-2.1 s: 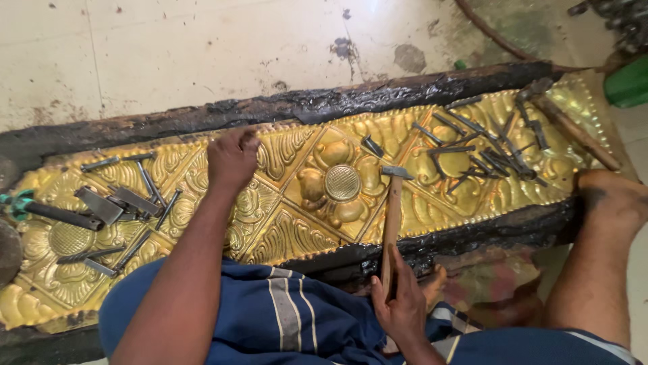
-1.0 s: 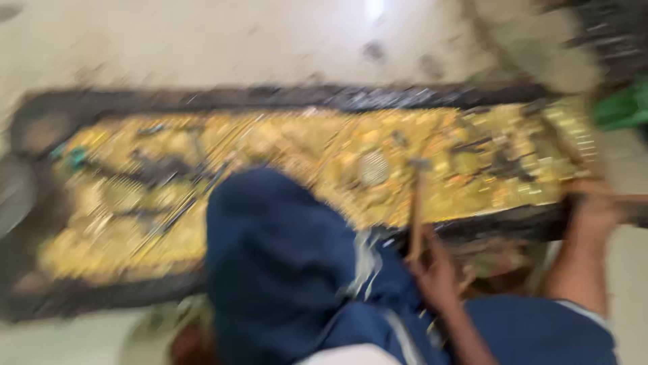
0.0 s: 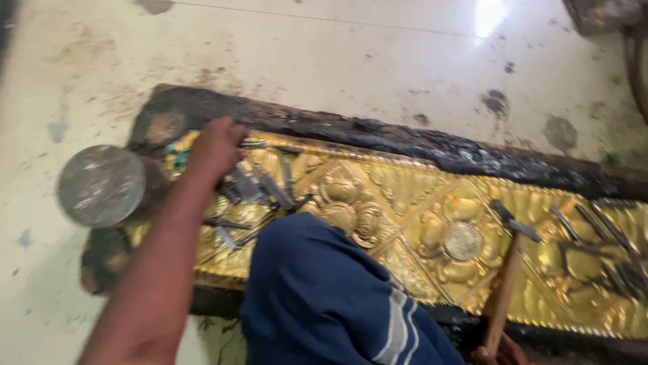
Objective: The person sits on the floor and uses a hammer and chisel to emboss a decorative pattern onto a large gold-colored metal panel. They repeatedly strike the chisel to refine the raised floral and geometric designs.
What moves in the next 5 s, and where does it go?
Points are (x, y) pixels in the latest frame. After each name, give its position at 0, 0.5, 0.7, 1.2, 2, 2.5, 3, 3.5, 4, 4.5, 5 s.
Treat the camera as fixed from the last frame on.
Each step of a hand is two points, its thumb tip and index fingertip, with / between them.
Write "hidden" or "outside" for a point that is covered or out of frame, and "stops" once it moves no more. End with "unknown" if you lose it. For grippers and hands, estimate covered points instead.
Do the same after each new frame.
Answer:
wooden-handled hammer with blue stripe: (508, 281) (491, 286) (489, 282) (509, 280) (578, 175) (628, 172) (475, 213) (503, 201) (617, 182) (499, 227) (544, 227)
slim steel chisel punch: (250, 144) (273, 115) (397, 128) (418, 179) (426, 182) (429, 182) (431, 185) (435, 183) (436, 186) (443, 185) (443, 180)
left hand: (243, 154)/(244, 135) (274, 126)/(268, 121) (396, 119)/(393, 116) (421, 174)/(420, 163) (431, 186)/(426, 164) (431, 186)/(424, 157) (431, 188)/(427, 159) (437, 189)/(433, 156) (433, 188)/(438, 160) (434, 187)/(450, 157) (446, 187)/(455, 172)
right hand: (474, 329)/(482, 310) (477, 345)/(484, 325) (479, 324)/(480, 309) (508, 319)/(500, 323) (568, 260)/(600, 217) (566, 256)/(597, 206) (523, 258)/(527, 218) (528, 251)/(529, 214) (597, 265)/(605, 244) (514, 288)/(511, 262) (531, 286)/(543, 266)

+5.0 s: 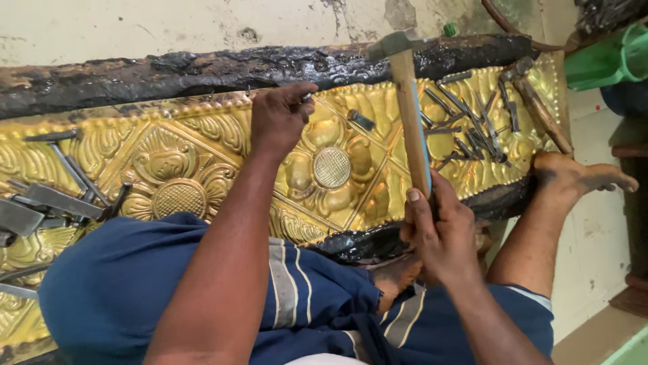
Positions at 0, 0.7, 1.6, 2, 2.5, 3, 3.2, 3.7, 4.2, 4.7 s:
wooden-handled hammer with blue stripe: (412, 127) (489, 110) (536, 140) (505, 142) (366, 149) (409, 151) (397, 160) (521, 160) (364, 167) (531, 173)
slim steel chisel punch: (306, 98) (312, 106) (313, 107) (313, 108) (311, 110) (288, 85) (301, 104) (307, 115) (311, 118) (312, 113)
left hand: (312, 105)/(316, 84) (306, 106)/(316, 74) (308, 109)/(320, 77) (304, 110)/(321, 82) (296, 111)/(321, 82) (295, 96)/(297, 76) (305, 110)/(313, 96) (295, 112)/(314, 78) (300, 115)/(315, 77) (306, 112)/(318, 75)
right hand: (412, 193)/(418, 167) (473, 188)/(471, 183) (433, 199)/(435, 184) (447, 217)/(436, 187) (392, 208)/(399, 176) (396, 227)/(423, 193) (395, 219)/(412, 184) (435, 223)/(436, 206) (374, 217)/(370, 198) (468, 232)/(518, 211)

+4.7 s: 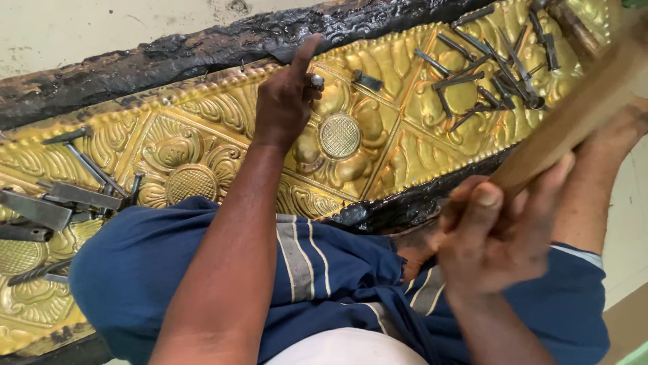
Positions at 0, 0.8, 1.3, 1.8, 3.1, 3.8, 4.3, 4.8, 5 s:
wooden-handled hammer with blue stripe: (567, 122) (422, 119) (490, 113) (364, 105) (418, 34) (380, 41) (416, 80) (350, 98) (475, 36)
slim steel chisel punch: (315, 82) (300, 59) (305, 70) (304, 70) (294, 76) (291, 81) (291, 64) (300, 70) (302, 66)
left hand: (310, 82)/(314, 38) (302, 63)/(309, 41) (303, 69)/(306, 32) (308, 70)/(297, 26) (307, 81)/(270, 36) (305, 84)/(261, 40) (300, 64)/(294, 42) (307, 64)/(290, 30) (308, 68)/(285, 27)
right hand: (490, 196)/(551, 168) (423, 182)/(442, 144) (413, 171)/(426, 133) (393, 154)/(398, 115) (446, 147)/(458, 103) (428, 153)/(431, 120) (426, 165)/(445, 113) (406, 152)/(397, 122) (472, 141)/(490, 107)

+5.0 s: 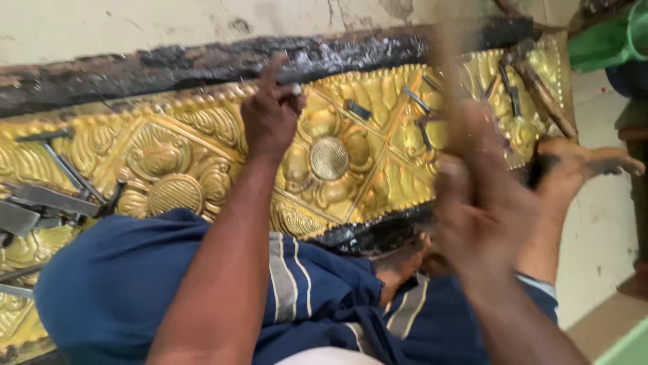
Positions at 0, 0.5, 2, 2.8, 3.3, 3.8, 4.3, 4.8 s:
wooden-handled hammer with blue stripe: (454, 86) (531, 93) (381, 165) (389, 153) (446, 153) outside (610, 139) (629, 142)
slim steel chisel punch: (296, 91) (303, 95) (311, 104) (274, 69) (329, 75) (339, 85) (342, 80) (343, 82)
short dark flat metal punch: (357, 109) (357, 109) (357, 109) (370, 111) (396, 136) stops
left hand: (300, 93)/(283, 55) (302, 97)/(302, 59) (301, 105)/(323, 68) (282, 65)/(275, 49) (331, 81)/(334, 72) (337, 86)/(343, 66) (337, 75)/(347, 55) (333, 76)/(350, 60)
right hand: (449, 173)/(464, 146) (479, 190)/(515, 159) (389, 212)/(408, 189) (395, 193)/(407, 170) (421, 208)/(429, 194) (546, 186)/(550, 186) (566, 198)/(559, 189) (558, 188)/(581, 170)

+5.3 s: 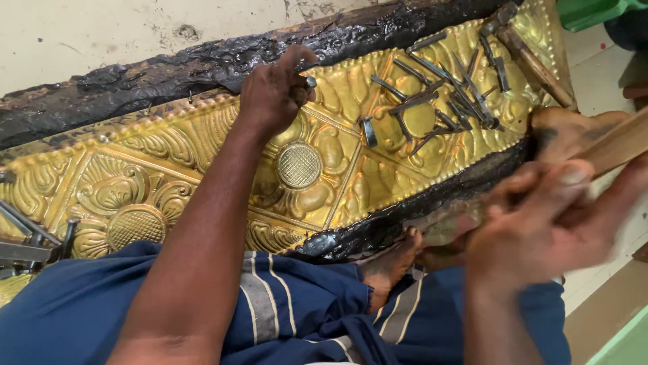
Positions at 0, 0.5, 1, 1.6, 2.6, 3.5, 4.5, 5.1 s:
wooden-handled hammer with blue stripe: (613, 150) (529, 136) (393, 139) (347, 127) (607, 142) (507, 168) (579, 179) (363, 142)
slim steel chisel punch: (310, 83) (310, 81) (291, 80) (291, 85) (289, 91) (292, 92) (292, 89) (291, 94)
left hand: (297, 81)/(312, 59) (302, 79)/(311, 53) (290, 85)/(301, 72) (292, 89)/(288, 57) (295, 94)/(279, 53) (292, 91)/(282, 52) (290, 96)/(295, 65) (296, 93)/(294, 56)
right hand: (571, 175)/(553, 167) (445, 166)/(454, 151) (402, 204)/(418, 161) (374, 186)/(370, 148) (487, 160)/(504, 155) (466, 190)/(487, 166) (439, 193)/(444, 175) (375, 188)/(390, 152)

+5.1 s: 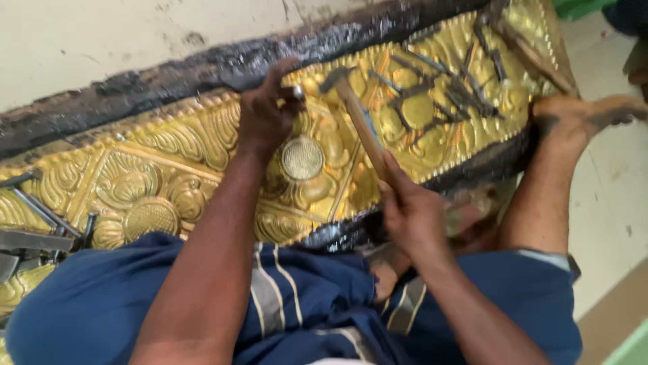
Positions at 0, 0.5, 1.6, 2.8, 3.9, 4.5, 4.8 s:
wooden-handled hammer with blue stripe: (367, 134) (379, 128) (355, 141) (357, 142) (575, 142) (557, 120) (384, 76)
slim steel chisel punch: (297, 92) (297, 94) (301, 96) (309, 92) (292, 90) (287, 87) (286, 84)
left hand: (302, 91)/(297, 55) (302, 98)/(291, 54) (303, 97)/(300, 54) (305, 92)/(313, 49) (291, 92)/(293, 63) (289, 89)/(281, 54) (282, 87)/(281, 55)
right hand: (381, 180)/(393, 142) (396, 180)/(407, 155) (386, 198)/(404, 172) (369, 193)/(378, 166) (511, 183)/(527, 168) (477, 164)/(527, 128) (412, 167)/(428, 130)

